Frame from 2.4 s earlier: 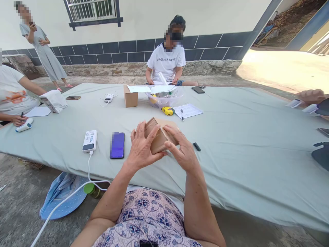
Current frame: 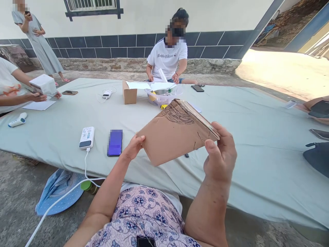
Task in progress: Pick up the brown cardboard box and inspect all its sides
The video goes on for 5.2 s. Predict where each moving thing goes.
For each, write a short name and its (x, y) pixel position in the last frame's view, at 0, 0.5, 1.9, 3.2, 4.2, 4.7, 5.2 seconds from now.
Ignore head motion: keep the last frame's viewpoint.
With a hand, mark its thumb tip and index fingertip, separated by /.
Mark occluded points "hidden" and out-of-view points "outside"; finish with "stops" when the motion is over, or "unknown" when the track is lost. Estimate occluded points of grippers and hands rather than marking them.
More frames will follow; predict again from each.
brown cardboard box with scribbles: (176, 132) (160, 145) (167, 156) (148, 154) (139, 140) (158, 140) (164, 134)
left hand: (145, 136)/(148, 131) (145, 133)/(143, 124) (159, 145)/(159, 134) (127, 127)/(133, 126) (111, 124)/(113, 129) (134, 127)/(129, 122) (135, 127)/(137, 122)

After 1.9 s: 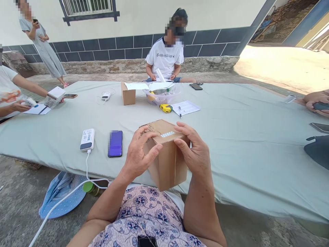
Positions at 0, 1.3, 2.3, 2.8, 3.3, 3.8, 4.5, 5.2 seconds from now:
brown cardboard box with scribbles: (166, 154) (148, 153) (139, 141) (157, 139) (163, 134) (157, 136) (152, 136) (154, 142)
left hand: (158, 144)/(158, 133) (126, 128)/(132, 127) (110, 126)/(113, 130) (133, 127)/(128, 123) (134, 128)/(137, 123) (143, 132)/(140, 125) (154, 145)/(129, 118) (136, 128)/(134, 120)
right hand: (175, 136)/(174, 129) (158, 150)/(159, 129) (153, 163)/(154, 133) (179, 138)/(176, 128) (192, 132)/(186, 123) (175, 139)/(183, 119) (167, 141)/(173, 125) (172, 138)/(174, 128)

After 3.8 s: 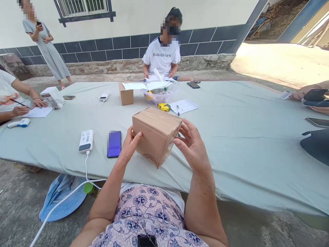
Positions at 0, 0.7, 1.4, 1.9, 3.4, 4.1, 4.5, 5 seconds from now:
brown cardboard box with scribbles: (156, 135) (151, 136) (153, 142) (155, 157) (145, 152) (145, 139) (144, 133) (152, 139)
left hand: (142, 132)/(138, 125) (153, 144)/(127, 119) (134, 128)/(131, 121) (137, 133)/(131, 118) unknown
right hand: (173, 138)/(181, 118) (165, 140)/(171, 124) (170, 137)/(172, 127) (177, 134)/(174, 134) (158, 150)/(157, 137) (165, 151)/(164, 131) (158, 155)/(171, 121) (178, 135)/(177, 127)

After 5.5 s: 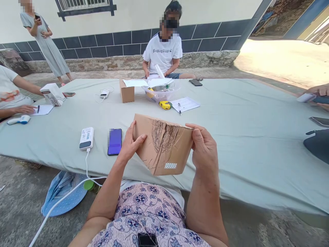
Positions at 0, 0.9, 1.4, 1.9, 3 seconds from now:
brown cardboard box with scribbles: (162, 144) (160, 129) (164, 141) (158, 141) (157, 157)
left hand: (144, 134)/(137, 122) (140, 130)/(143, 129) (149, 142)/(142, 122) (151, 141)/(135, 118) (137, 130)/(136, 122)
right hand: (193, 127)/(184, 127) (176, 148)/(179, 120) (190, 131)/(182, 119) (176, 136)/(180, 118) (187, 128)/(177, 132)

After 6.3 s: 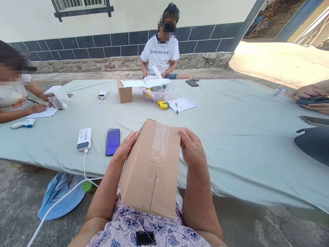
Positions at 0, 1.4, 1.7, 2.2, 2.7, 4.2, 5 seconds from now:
brown cardboard box with scribbles: (153, 168) (152, 145) (146, 138) (143, 133) (155, 132) (146, 131) (150, 134)
right hand: (180, 129)/(171, 133) (165, 133)/(171, 116) (157, 139)/(165, 121) (160, 146)/(163, 124) unknown

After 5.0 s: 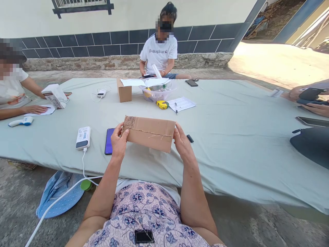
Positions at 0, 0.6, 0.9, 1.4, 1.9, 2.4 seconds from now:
left hand: (127, 130)/(124, 123) (129, 131)/(126, 124) (127, 129)/(123, 125) (126, 127)/(124, 127) (128, 127)/(120, 120) (139, 131)/(130, 115)
right hand: (174, 127)/(173, 121) (175, 127)/(172, 122) (166, 138)/(172, 120) (160, 147)/(171, 119) (161, 151)/(162, 136) (176, 141)/(176, 136)

